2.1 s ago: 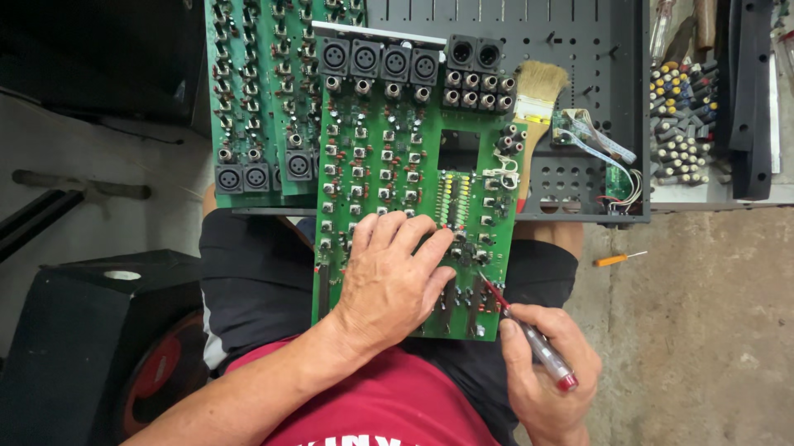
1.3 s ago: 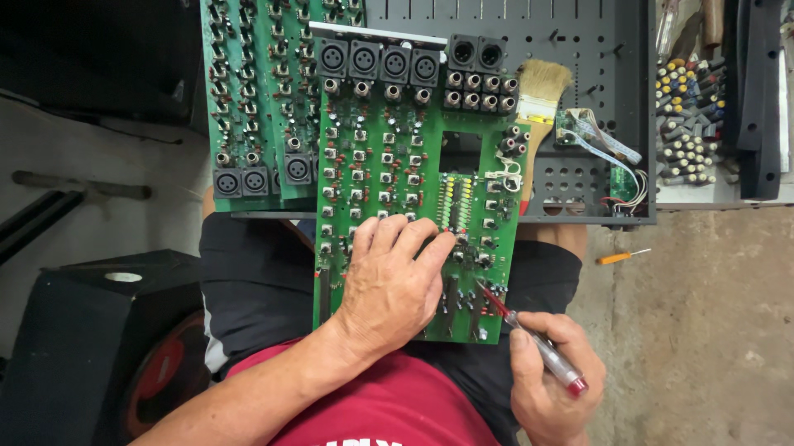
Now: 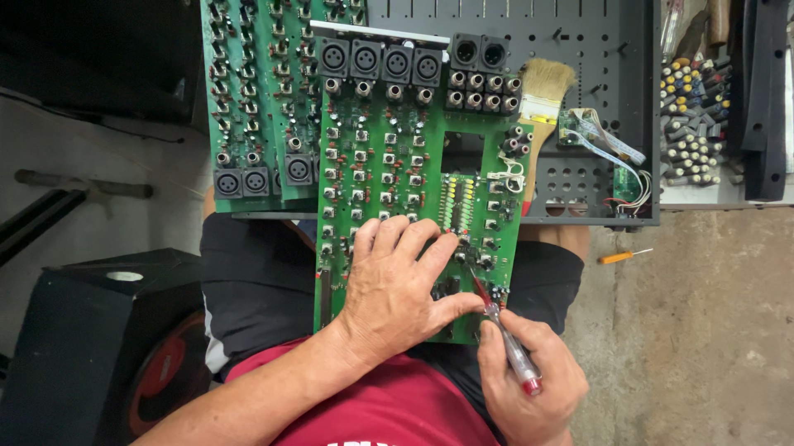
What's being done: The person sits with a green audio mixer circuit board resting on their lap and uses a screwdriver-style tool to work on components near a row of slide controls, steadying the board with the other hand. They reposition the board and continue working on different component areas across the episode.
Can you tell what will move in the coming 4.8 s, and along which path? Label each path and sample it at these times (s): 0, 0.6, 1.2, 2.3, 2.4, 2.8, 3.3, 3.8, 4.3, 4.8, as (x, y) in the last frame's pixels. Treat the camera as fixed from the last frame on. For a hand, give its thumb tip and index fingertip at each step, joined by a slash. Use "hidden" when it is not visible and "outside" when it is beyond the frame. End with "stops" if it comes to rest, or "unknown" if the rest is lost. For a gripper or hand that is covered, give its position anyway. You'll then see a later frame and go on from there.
green mixer circuit board with LED rows: (419, 187) (404, 136) (397, 170) (429, 173) (437, 179) (462, 197) (460, 199) (490, 211) (549, 231) (545, 233)
red and clear tester screwdriver: (505, 332) (507, 316) (505, 336) (540, 350) (544, 351) (566, 361) (564, 359) (589, 367) (640, 369) (627, 366)
left hand: (477, 306)/(452, 236) (473, 284)/(446, 201) (469, 296)/(440, 223) (504, 311)/(476, 234) (509, 316)/(483, 239) (532, 330)/(506, 254) (533, 334)/(502, 255) (561, 340)/(530, 265) (614, 349)/(586, 279) (603, 346)/(580, 279)
right hand: (485, 322)/(504, 314) (488, 307)/(506, 294) (487, 326)/(505, 315) (523, 334)/(541, 328) (524, 336)/(544, 330) (546, 347)/(566, 340) (545, 346)/(562, 339) (569, 352)/(585, 346) (622, 357)/(635, 352) (610, 364)/(625, 352)

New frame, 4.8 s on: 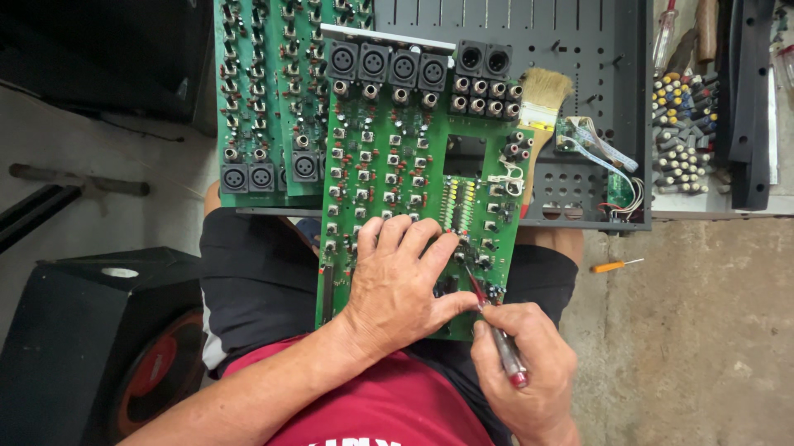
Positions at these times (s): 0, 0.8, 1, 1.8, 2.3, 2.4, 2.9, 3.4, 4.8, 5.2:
green mixer circuit board with LED rows: (419, 188) (547, 191) (607, 156) (726, 102) (793, 65) (774, 89) outside (749, 12) outside outside
red and clear tester screwdriver: (494, 326) (631, 319) (673, 245) (766, 156) outside outside outside (786, 39) outside outside
left hand: (476, 307)/(453, 236) (579, 274)/(578, 236) (605, 214)/(604, 189) (702, 124)/(684, 124) (778, 96)/(762, 92) (766, 113)/(752, 108) outside (721, 47)/(710, 37) outside outside
right hand: (480, 324)/(491, 310) (619, 315)/(631, 306) (657, 241)/(667, 232) (758, 152)/(765, 143) outside outside outside (779, 38)/(782, 30) outside outside

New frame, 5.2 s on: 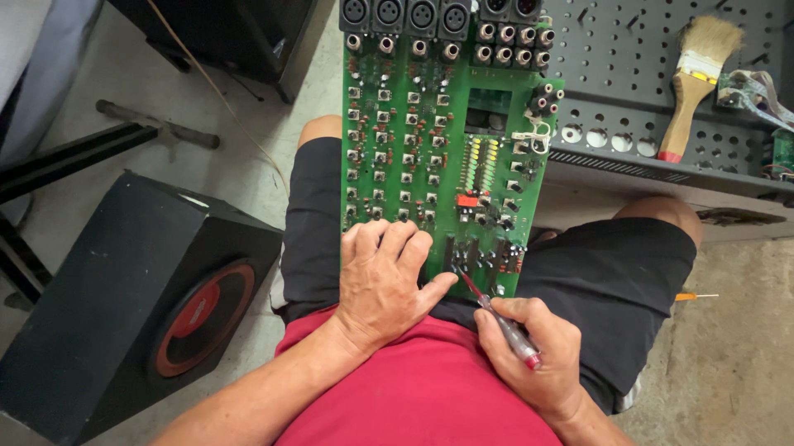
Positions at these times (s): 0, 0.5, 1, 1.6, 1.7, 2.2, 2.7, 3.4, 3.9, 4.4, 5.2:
green mixer circuit board with LED rows: (440, 159) (412, 149) (398, 149) (440, 170) (443, 170) (398, 154) (390, 159) (381, 167) (374, 172) (371, 171) (368, 169)
red and clear tester screwdriver: (500, 318) (464, 305) (450, 303) (492, 317) (496, 314) (442, 295) (439, 298) (426, 305) (417, 303) stops
left hand: (450, 278)/(427, 235) (419, 264)/(398, 224) (405, 261)/(383, 224) (446, 277)/(429, 242) (447, 277)/(430, 241) (408, 259)/(387, 224) (401, 263)/(379, 226) (392, 270)/(369, 236) (385, 273)/(362, 238) stops
right hand: (479, 314)/(497, 303) (449, 302)/(461, 293) (434, 301)/(445, 292) (477, 314)/(491, 309) (478, 313)/(494, 308) (428, 295)/(441, 290) (426, 296)/(435, 294) (416, 305)/(424, 300) (406, 305)/(412, 298) stops

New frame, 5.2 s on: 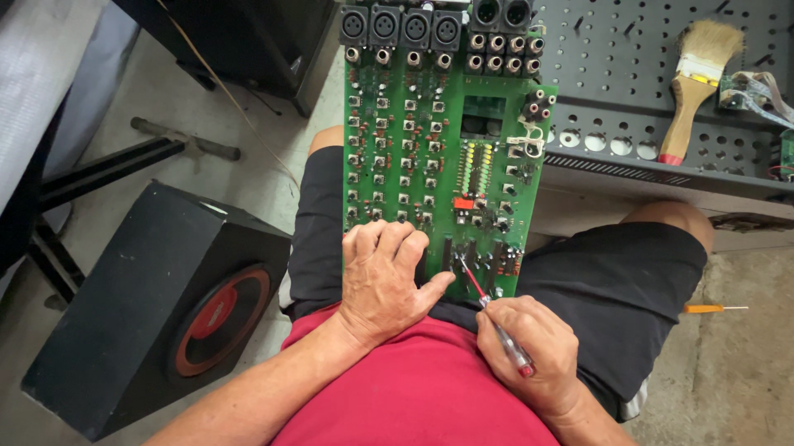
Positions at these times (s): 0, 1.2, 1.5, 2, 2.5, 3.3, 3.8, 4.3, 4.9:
green mixer circuit board with LED rows: (438, 161) (433, 172) (432, 171) (429, 170) (443, 150) (440, 145) stops
red and clear tester screwdriver: (496, 318) (498, 332) (487, 326) (488, 326) (538, 316) (528, 302) (520, 302) (518, 296) (527, 297)
left hand: (447, 279)/(426, 237) (442, 284)/(421, 246) (441, 284)/(420, 246) (439, 281)/(418, 243) (452, 266)/(432, 226) (449, 260)/(429, 220) stops
right hand: (481, 314)/(492, 313) (483, 326)/(494, 321) (474, 322)/(485, 317) (477, 321)/(486, 318) (524, 310)/(533, 300) (518, 301)/(524, 288) (509, 301)/(514, 287) (509, 292)/(516, 282) (514, 291)/(523, 282)

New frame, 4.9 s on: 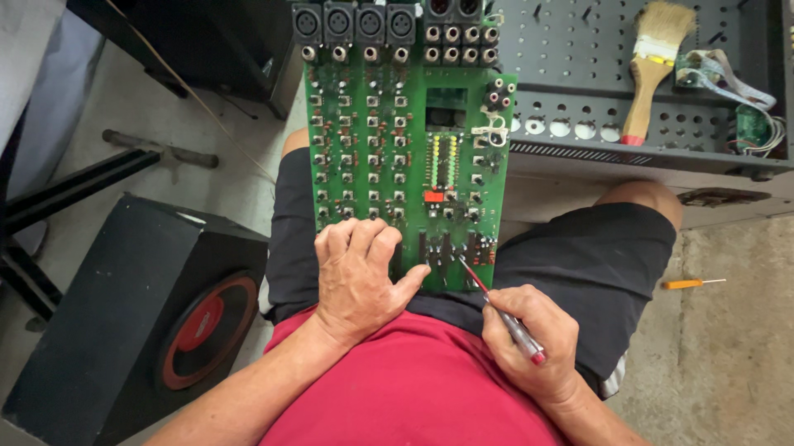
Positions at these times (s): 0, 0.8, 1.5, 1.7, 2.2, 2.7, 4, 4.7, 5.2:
green mixer circuit board with LED rows: (406, 156) (437, 147) (400, 141) (381, 141) (303, 147) (272, 147) (285, 134) (291, 133) (293, 134)
red and clear tester screwdriver: (501, 311) (588, 259) (566, 236) (581, 237) (500, 255) (481, 257) (377, 256) (353, 271) (347, 260)
left hand: (422, 271)/(398, 233) (412, 238)/(378, 209) (328, 214)/(279, 182) (220, 175)/(272, 175) (191, 177)/(247, 170) (201, 219)/(173, 174) (300, 204)/(274, 181) (337, 232)/(283, 180) (335, 228)/(286, 183)
right hand: (489, 305)/(496, 297) (567, 253)/(567, 240) (533, 216)/(515, 209) (537, 206)/(514, 203) (452, 216)/(421, 208) (437, 233)/(419, 229) (371, 252)/(369, 241) (349, 268)/(337, 236) (341, 259)/(332, 228)

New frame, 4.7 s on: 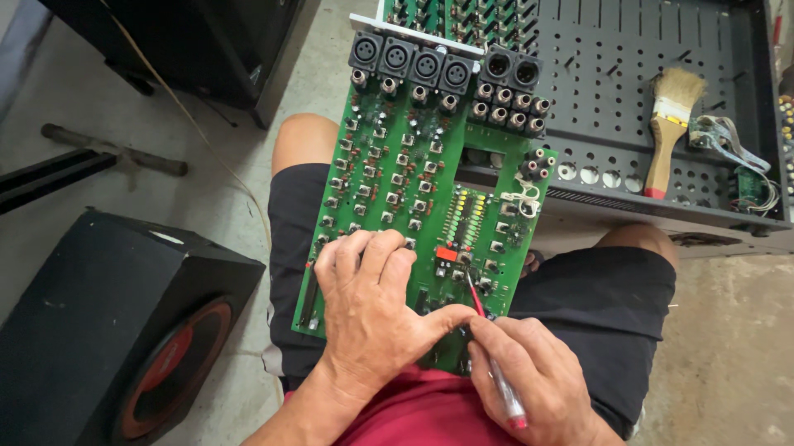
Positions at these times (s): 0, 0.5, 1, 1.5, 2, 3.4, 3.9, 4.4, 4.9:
red and clear tester screwdriver: (493, 353) (484, 341) (496, 358) (489, 348) (498, 336) (503, 373) (469, 353) (457, 344) (453, 341)
left hand: (474, 311)/(411, 254) (467, 306)/(410, 255) (475, 314)/(414, 257) (471, 311)/(411, 257) (472, 314)/(410, 258) (446, 283)/(420, 257) (428, 281)/(424, 256) stops
right hand: (474, 344)/(479, 318) (466, 335)/(471, 308) (477, 346)/(483, 325) (472, 339)/(475, 317) (477, 329)/(484, 306) (485, 363)/(483, 347) (463, 356)/(457, 292) (453, 351)/(447, 279) (453, 350)/(449, 273)

